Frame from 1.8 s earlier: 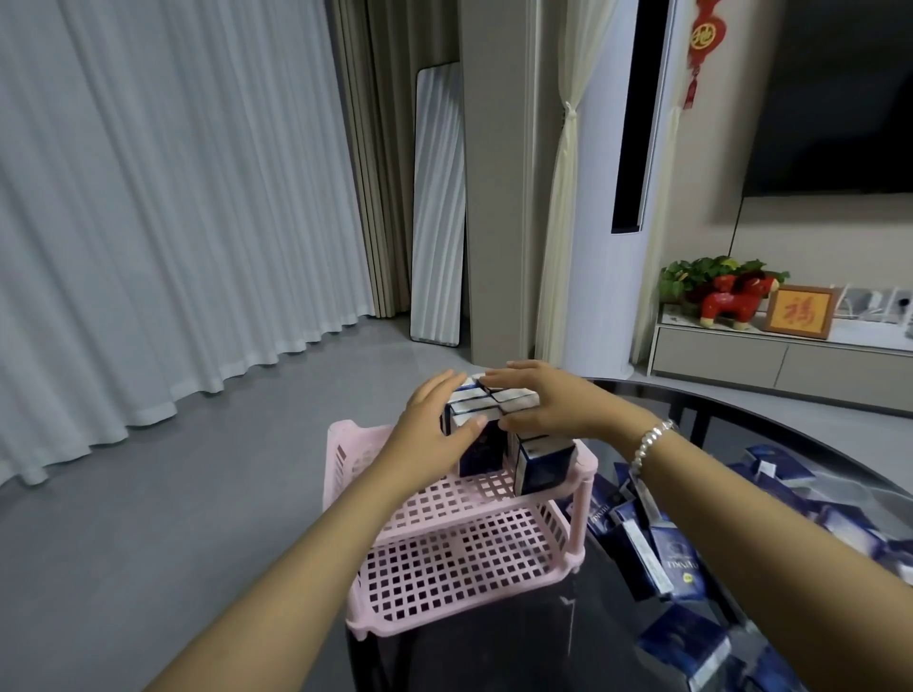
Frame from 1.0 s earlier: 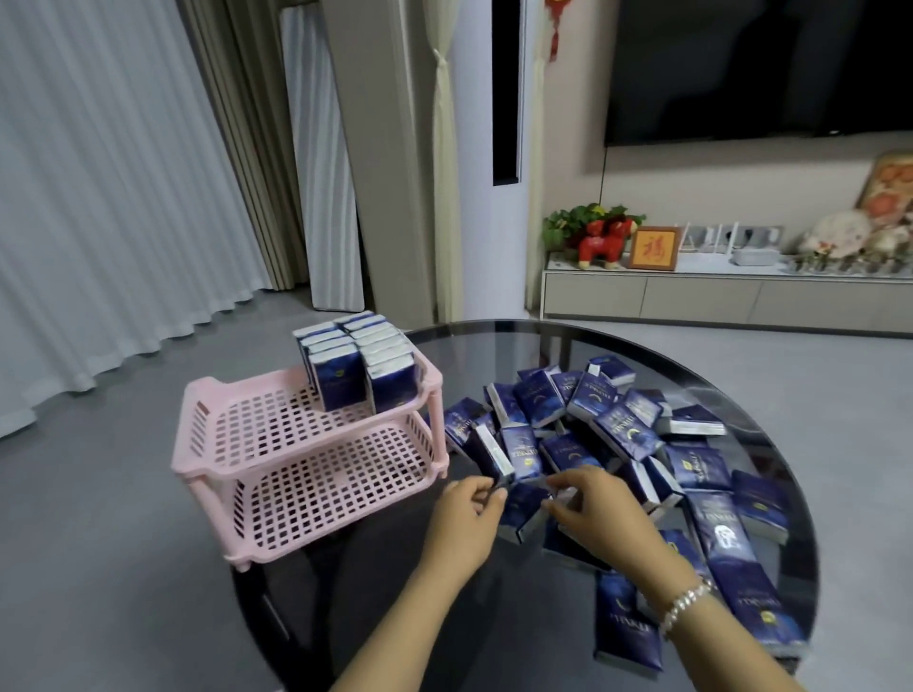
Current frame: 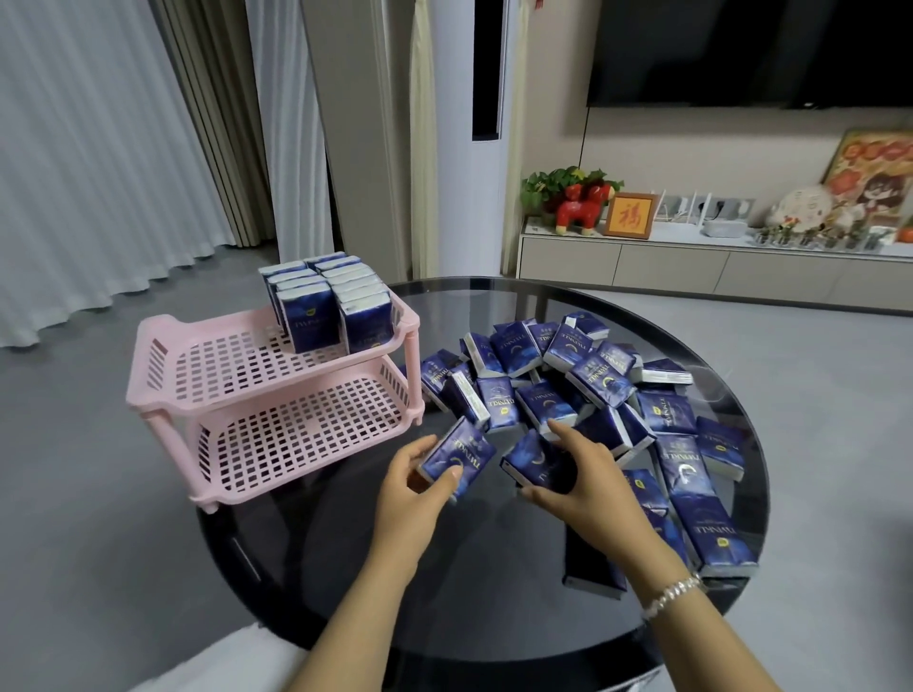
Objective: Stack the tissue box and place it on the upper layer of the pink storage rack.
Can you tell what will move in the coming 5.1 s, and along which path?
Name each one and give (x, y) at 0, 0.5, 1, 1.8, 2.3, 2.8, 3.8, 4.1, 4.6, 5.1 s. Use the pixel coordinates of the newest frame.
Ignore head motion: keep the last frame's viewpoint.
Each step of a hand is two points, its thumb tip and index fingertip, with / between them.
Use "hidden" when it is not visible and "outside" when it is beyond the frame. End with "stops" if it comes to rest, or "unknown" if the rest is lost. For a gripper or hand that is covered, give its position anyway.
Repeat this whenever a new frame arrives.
blue tissue pack: (456, 457) (468, 491) (456, 499) (434, 484) (447, 492) (460, 499) (430, 488) (429, 482) (430, 469) (418, 467)
blue tissue pack: (538, 462) (483, 475) (468, 477) (443, 482) (449, 497) (470, 509) (437, 499) (436, 494) (434, 488) (419, 495)
blue tissue pack: hidden hidden (543, 477) (490, 459) (485, 475) (501, 486) (460, 479) (460, 474) (452, 478) (434, 499)
blue tissue pack: (593, 561) (593, 561) (593, 561) (593, 561) (593, 561) (586, 550) (499, 478) (494, 467) (477, 487) (450, 525)
left hand: (455, 470)/(439, 438) (459, 448)/(470, 452) (460, 460)/(445, 451) (458, 452)/(446, 444) (482, 475)/(476, 455) (493, 486)/(485, 467) (471, 472)/(458, 442) (477, 466)/(465, 439) (481, 512)/(429, 418) (450, 559)/(378, 457)
right hand: (518, 488)/(546, 411) (475, 510)/(493, 434) (550, 474)/(551, 451) (494, 447)/(498, 436) (510, 457)/(495, 457) (588, 568)/(567, 504) (496, 465)/(490, 433) (492, 461)/(481, 445) (478, 484)/(473, 427) (470, 543)/(436, 458)

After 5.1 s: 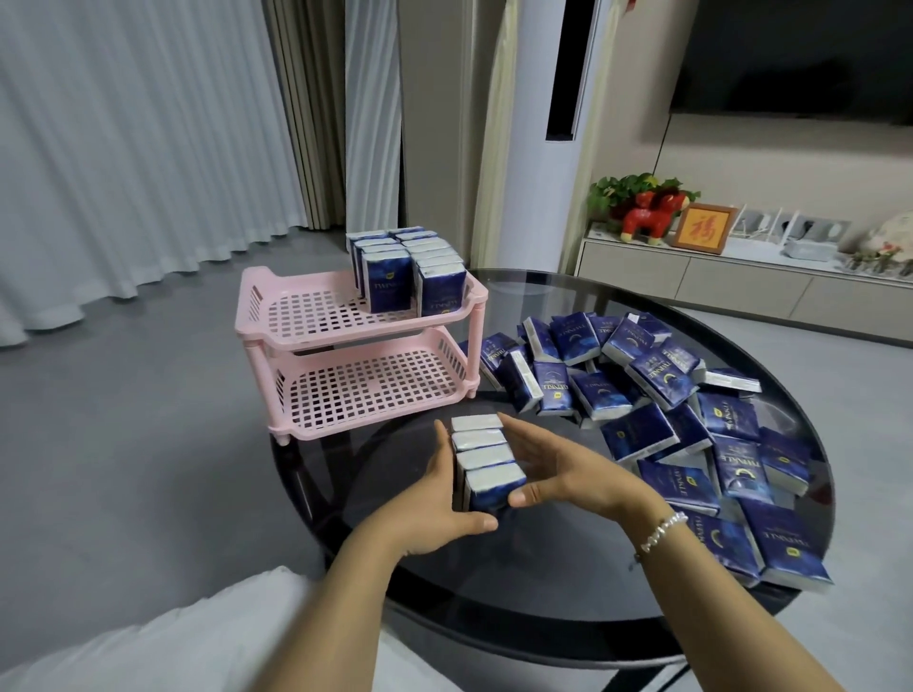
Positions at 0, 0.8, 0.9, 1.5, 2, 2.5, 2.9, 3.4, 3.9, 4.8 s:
blue tissue pack: (475, 425) (393, 265) (370, 237) (318, 227) hidden hidden hidden hidden hidden hidden
blue tissue pack: (479, 442) (401, 278) (379, 251) (325, 238) hidden hidden hidden hidden hidden hidden
blue tissue pack: (485, 459) (409, 291) (387, 264) (331, 248) hidden hidden hidden hidden hidden hidden
blue tissue pack: (495, 489) (421, 339) (400, 314) (342, 286) (347, 295) (347, 280) (342, 287) stops
blue tissue pack: (679, 485) (679, 485) (679, 485) (679, 485) (679, 485) (679, 485) (679, 485) (679, 485) (649, 481) (536, 470)
blue tissue pack: (742, 468) (742, 468) (742, 468) (742, 468) (742, 468) (742, 468) (742, 468) (742, 468) (695, 466) (591, 455)
left hand: (494, 517)/(435, 416) (423, 352)/(391, 260) (403, 322)/(373, 236) (342, 291)/(318, 236) (345, 291)/(315, 229) (356, 249)/(347, 211) (515, 341)/(522, 320) (695, 489)/(688, 462) (668, 507)/(652, 464) (558, 490)/(520, 444)
right hand: (515, 504)/(491, 422) (430, 329)/(402, 267) (408, 302)/(381, 244) (343, 270)/(339, 215) (346, 280)/(328, 229) (372, 257)/(360, 213) (549, 353)/(537, 322) (748, 507)/(741, 456) (690, 493)/(695, 455) (585, 456)/(603, 419)

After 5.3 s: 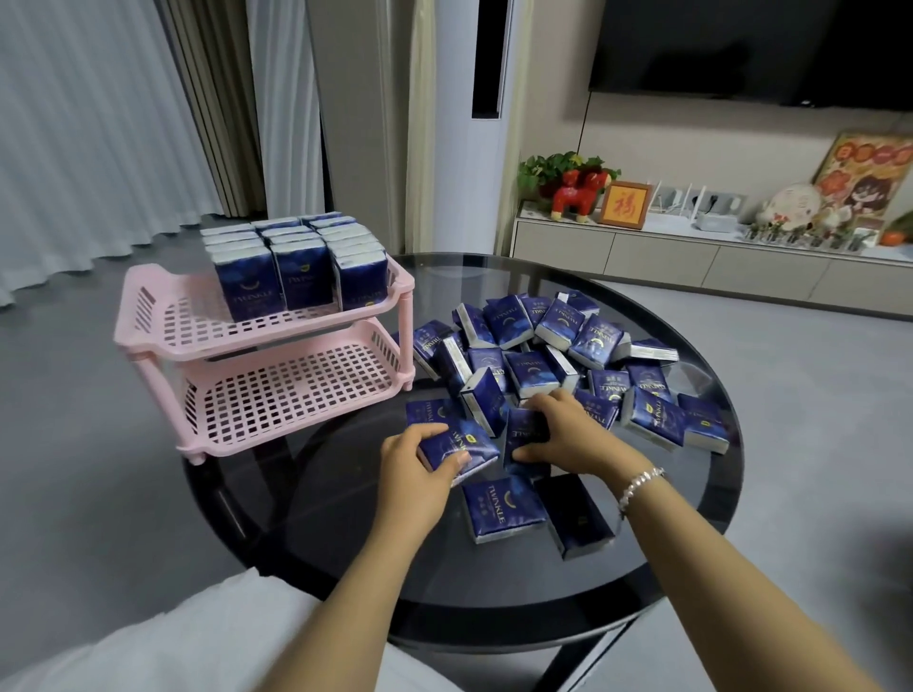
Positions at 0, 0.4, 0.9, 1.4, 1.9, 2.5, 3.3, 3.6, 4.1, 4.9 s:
blue tissue pack: (459, 448) (443, 444) (439, 437) (443, 447) (441, 443) (439, 432) (369, 434) (357, 433) (347, 402) hidden
blue tissue pack: (526, 437) (528, 414) (473, 437) (475, 448) (475, 447) (463, 427) (382, 441) (363, 450) (354, 416) hidden
blue tissue pack: (573, 514) (573, 514) (573, 514) (571, 513) (577, 508) (526, 429) (405, 454) (375, 493) (368, 458) (310, 267)
left hand: (464, 450)/(448, 423) (443, 443)/(438, 423) (456, 424)/(457, 426) (466, 435)/(461, 429) (467, 437)/(460, 430) (478, 444)/(457, 431) (403, 451)/(384, 416) (377, 505)/(345, 416) (365, 453)/(310, 381) (304, 260)/(258, 208)
right hand: (512, 452)/(520, 407) (527, 409)/(531, 380) (478, 433)/(494, 444) (561, 502)/(564, 458) (562, 486)/(567, 456) (527, 424)/(536, 386) (418, 453)/(416, 407) (387, 495)/(365, 412) (373, 455)/(352, 394) (311, 257)/(292, 206)

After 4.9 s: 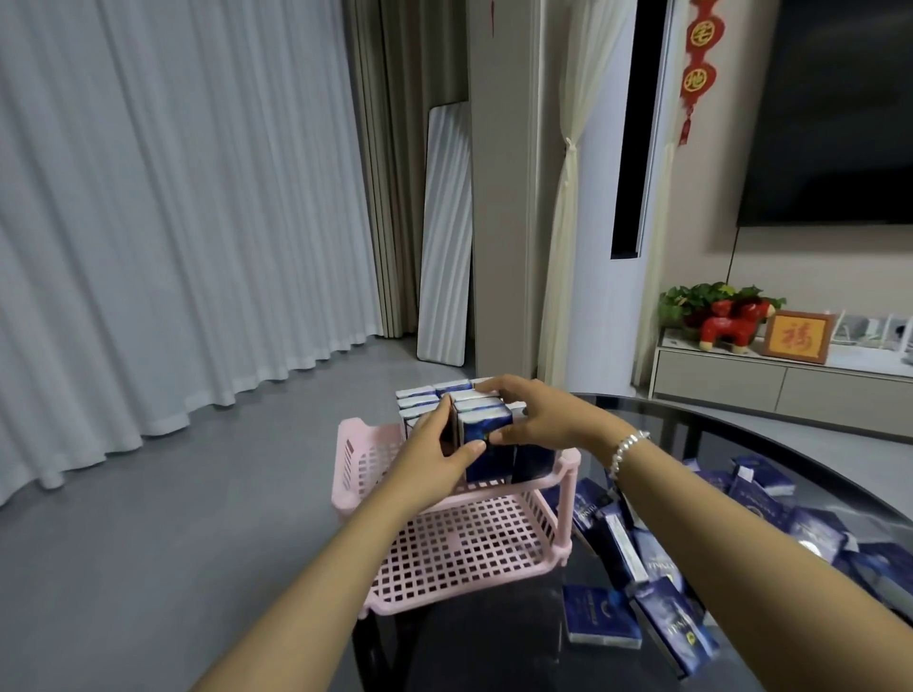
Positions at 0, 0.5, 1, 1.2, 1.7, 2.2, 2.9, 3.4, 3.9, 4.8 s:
blue tissue pack: outside outside outside outside outside outside (596, 597) (585, 607) (589, 626) hidden
blue tissue pack: (601, 616) (601, 616) (601, 616) (601, 616) (601, 616) (601, 616) (610, 634) (570, 599) (587, 664) hidden
blue tissue pack: (673, 625) (673, 625) (673, 625) (673, 625) (673, 625) (673, 625) (666, 613) (669, 657) (682, 649) (600, 621)
left hand: (483, 438)/(447, 386) (495, 460)/(462, 403) (482, 462)/(460, 422) (497, 478)/(479, 433) (637, 675)/(634, 646) outside/(617, 661) (602, 604)/(577, 578) (598, 632)/(577, 585) (597, 619)/(594, 607) (599, 623)/(607, 603)
right hand: (489, 433)/(475, 385) (484, 440)/(476, 406) (496, 455)/(489, 406) (523, 474)/(515, 431) (675, 680)/(658, 642) outside/(695, 691) (673, 617)/(685, 582) (655, 670)/(686, 655) (707, 667)/(710, 630) (608, 590)/(592, 569)

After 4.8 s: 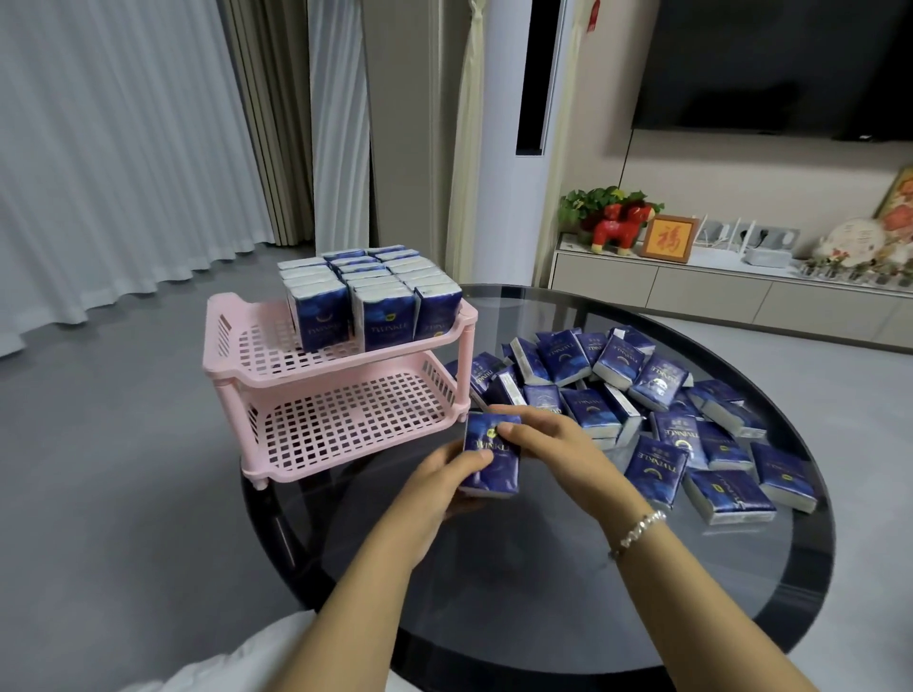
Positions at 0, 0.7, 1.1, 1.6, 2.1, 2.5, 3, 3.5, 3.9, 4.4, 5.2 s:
blue tissue pack: (491, 454) (459, 435) (478, 444) (477, 461) (491, 434) (496, 466) (483, 440) (388, 360) (272, 273) (246, 272) (251, 283)
blue tissue pack: (542, 398) (514, 397) (550, 419) (508, 440) (507, 478) (505, 504) (489, 483) (400, 412) (287, 327) (259, 316) (261, 323)
left hand: (489, 453)/(497, 437) (456, 428)/(450, 420) (479, 438)/(476, 428) (488, 433)/(496, 429) (514, 508)/(477, 414) (515, 516)/(450, 424) (494, 487)/(465, 399) (414, 413)/(378, 313) (290, 324)/(263, 236) (263, 316)/(211, 248) (260, 308)/(227, 253)
right hand: (498, 424)/(484, 411) (529, 397)/(520, 405) (552, 389)/(540, 382) (488, 406)/(485, 393) (515, 496)/(500, 415) (520, 514)/(499, 427) (503, 482)/(483, 408) (408, 407)/(381, 318) (298, 328)/(294, 243) (266, 309)/(256, 240) (272, 313)/(253, 257)

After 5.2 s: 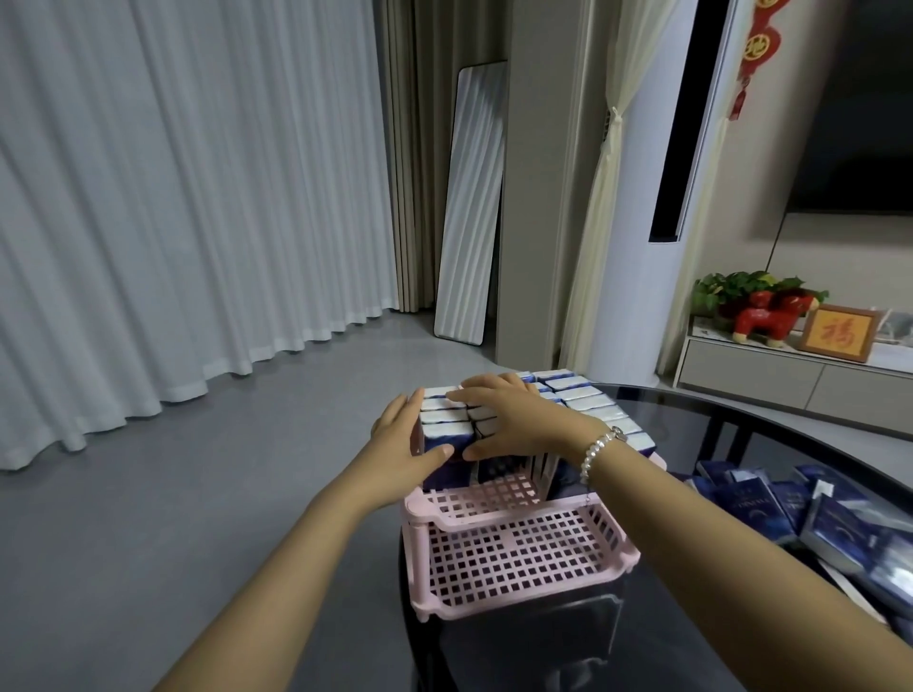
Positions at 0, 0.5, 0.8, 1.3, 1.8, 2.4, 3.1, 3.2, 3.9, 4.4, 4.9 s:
blue tissue pack: hidden hidden hidden (776, 601) (740, 583) (711, 607) (720, 652) (725, 659) (693, 637) (692, 641) (709, 639)
blue tissue pack: hidden hidden hidden hidden (803, 585) (776, 587) (801, 661) (787, 661) (683, 586) (685, 591) (693, 586)
blue tissue pack: hidden hidden hidden (707, 510) (707, 510) (707, 510) (707, 510) (707, 510) (706, 511) (717, 541) (751, 545)
left hand: (449, 441)/(420, 381) (499, 438)/(494, 396) (612, 492)/(609, 457) (714, 554)/(721, 539) (739, 583)/(700, 560) (699, 591)/(675, 558) (699, 608)/(708, 576) (719, 604)/(716, 570) (689, 589)/(687, 567) (690, 594)/(688, 569) (701, 592)/(684, 562)
right hand: (461, 449)/(444, 389) (528, 425)/(510, 395) (653, 485)/(629, 457) (794, 595)/(770, 562) (789, 599)/(775, 566) (770, 594)/(794, 572) (796, 631)/(790, 599) (774, 627)/(766, 599) (715, 512)/(705, 472) (700, 544)/(698, 505) (774, 544)/(757, 541)

